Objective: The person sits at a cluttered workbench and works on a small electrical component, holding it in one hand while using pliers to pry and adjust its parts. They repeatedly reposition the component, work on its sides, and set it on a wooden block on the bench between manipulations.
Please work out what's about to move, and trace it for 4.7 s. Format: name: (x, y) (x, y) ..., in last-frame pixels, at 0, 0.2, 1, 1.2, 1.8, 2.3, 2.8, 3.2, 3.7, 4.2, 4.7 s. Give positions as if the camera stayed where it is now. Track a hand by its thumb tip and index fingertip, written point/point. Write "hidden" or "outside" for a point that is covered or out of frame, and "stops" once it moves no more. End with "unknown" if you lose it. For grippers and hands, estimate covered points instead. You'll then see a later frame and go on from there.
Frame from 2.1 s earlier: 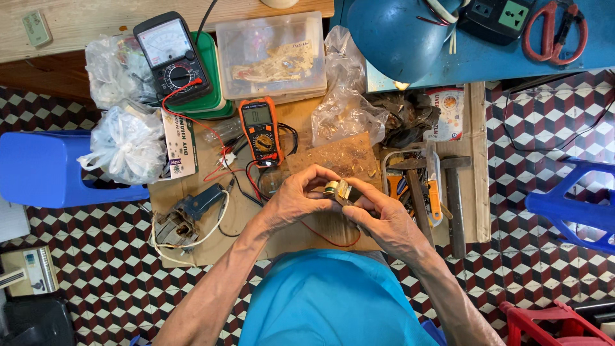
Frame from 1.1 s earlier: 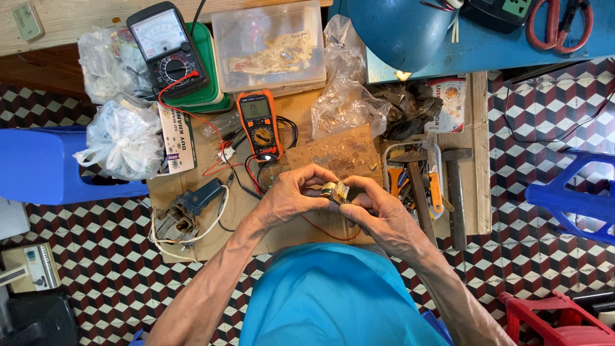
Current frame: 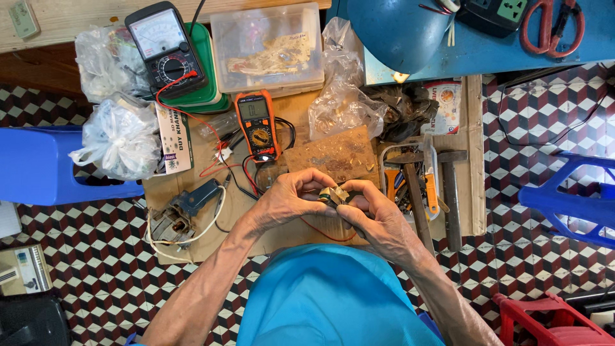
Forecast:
small yellow-taped transformer: (334, 196) (336, 196) (334, 195) (336, 197) (335, 192) (331, 192) (322, 174) (324, 167) (323, 171) (331, 168) (336, 168)
green-handled knife: hidden hidden hidden hidden hidden (374, 216) (366, 213) (366, 216) (363, 210) (357, 206) (358, 191)
left hand: (328, 211)/(334, 187) (333, 212)/(334, 188) (328, 209)/(333, 185) (331, 212)/(335, 188) (331, 208)/(334, 184) (333, 206)/(330, 181) (321, 175)/(322, 158) (332, 181)/(326, 154) (335, 183)/(319, 162) (319, 155)/(330, 154) (323, 165)/(325, 158)
right hand: (345, 211)/(342, 192) (349, 208)/(345, 191) (345, 211)/(341, 190) (346, 208)/(342, 192) (348, 203)/(341, 188) (355, 179)/(351, 166) (357, 178)/(354, 165) (357, 185)/(346, 179) (361, 181)/(348, 173) (350, 170)/(338, 184) (343, 170)/(340, 164)

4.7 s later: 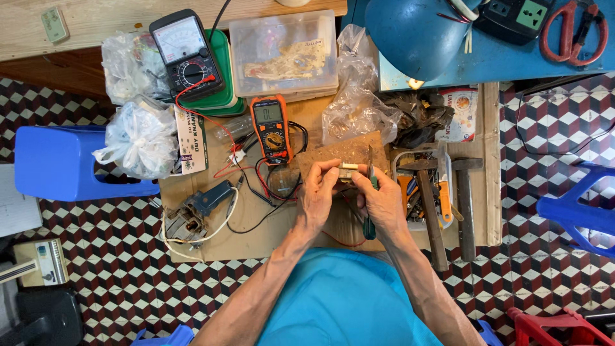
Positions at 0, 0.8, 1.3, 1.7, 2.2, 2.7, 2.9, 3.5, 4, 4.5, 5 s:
small yellow-taped transformer: (348, 173) (309, 189) (306, 188) (303, 189) (304, 189) (304, 189) (304, 190) (307, 189) (309, 188) (304, 185) (305, 185)
green-handled knife: (370, 197) (343, 200) (327, 201) (321, 201) (322, 199) (322, 200) (322, 201) (322, 206) (343, 216) (342, 216) (332, 215)
left hand: (335, 170)/(337, 163) (317, 198)/(309, 179) (310, 194)/(307, 182) (310, 195)/(305, 184) (310, 195)/(305, 183) (311, 195)/(306, 184) (311, 196)/(307, 185) (314, 196)/(309, 185) (315, 195)/(311, 183) (310, 192)/(306, 180) (312, 191)/(307, 179)
right hand: (355, 175)/(352, 170) (343, 197)/(336, 196) (331, 208)/(328, 203) (326, 209)/(324, 202) (328, 208)/(325, 200) (327, 208)/(326, 206) (324, 210)/(327, 211) (322, 214)/(330, 217) (332, 218)/(334, 209) (331, 216)/(336, 210) (323, 215)/(327, 215)

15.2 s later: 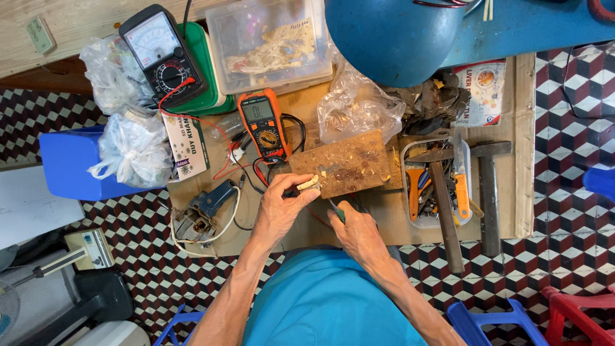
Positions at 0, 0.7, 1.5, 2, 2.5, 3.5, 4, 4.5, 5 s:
small yellow-taped transformer: (307, 185) (307, 185) (307, 184) (306, 184) (307, 184) (308, 168) (321, 168) (339, 161) (357, 146)
green-handled knife: (339, 213) (340, 217) (338, 213) (336, 213) (335, 206) (366, 194) (386, 203) (399, 217) (392, 186)
left hand: (314, 193)/(311, 179) (315, 193)/(311, 179) (315, 193)/(312, 178) (315, 194)/(311, 179) (316, 193)/(312, 178) (301, 178)/(304, 159) (321, 182)/(326, 159) (321, 166)/(334, 146) (342, 149)/(350, 137)
right hand: (330, 214)/(338, 215) (331, 215)/(339, 218) (329, 213)/(338, 217) (328, 211)/(336, 213) (329, 207)/(336, 207) (349, 195)/(362, 210) (369, 202)/(381, 197) (390, 189)/(383, 160) (380, 165)/(369, 132)

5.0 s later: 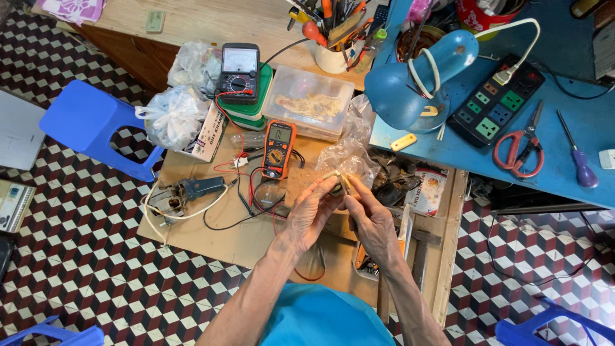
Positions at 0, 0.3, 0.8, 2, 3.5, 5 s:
small yellow-taped transformer: (339, 184) (344, 183) (346, 180) (340, 166) (328, 171) (319, 190)
green-handled knife: (353, 223) (353, 223) (348, 220) (355, 224) (351, 227) (339, 240)
left hand: (329, 181)/(336, 177) (334, 176)/(344, 170) (342, 174)/(351, 170) (346, 168)/(342, 153) (315, 162)/(332, 171) (318, 185)/(327, 186)
right hand: (350, 201)/(350, 179) (349, 200)/(350, 179) (348, 199)/(354, 179) (360, 189)/(357, 173) (354, 195)/(352, 179) (337, 208)/(332, 197)

